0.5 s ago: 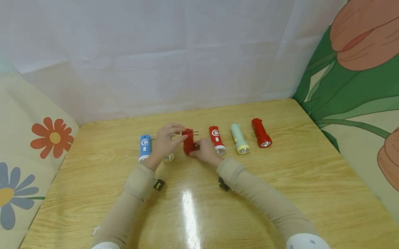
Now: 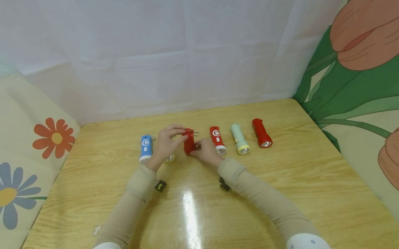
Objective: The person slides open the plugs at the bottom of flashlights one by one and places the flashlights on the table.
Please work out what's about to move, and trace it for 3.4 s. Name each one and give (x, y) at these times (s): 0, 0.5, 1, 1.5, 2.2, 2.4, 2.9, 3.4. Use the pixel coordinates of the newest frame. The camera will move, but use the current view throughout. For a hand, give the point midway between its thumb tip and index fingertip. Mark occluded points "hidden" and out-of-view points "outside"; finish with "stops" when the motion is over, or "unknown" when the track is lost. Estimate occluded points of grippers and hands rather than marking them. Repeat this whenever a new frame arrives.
left hand: (188, 135) (189, 132) (188, 127) (187, 124) (187, 123) (187, 122) (187, 125) (188, 129)

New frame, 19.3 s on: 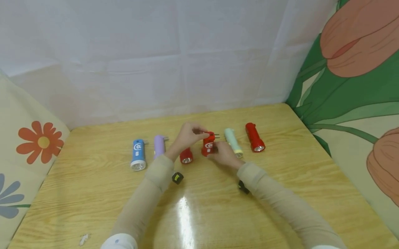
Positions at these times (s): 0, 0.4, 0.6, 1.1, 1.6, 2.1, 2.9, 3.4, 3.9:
left hand: (210, 134) (209, 137) (209, 139) (209, 138) (209, 134) (207, 130) (205, 126) stops

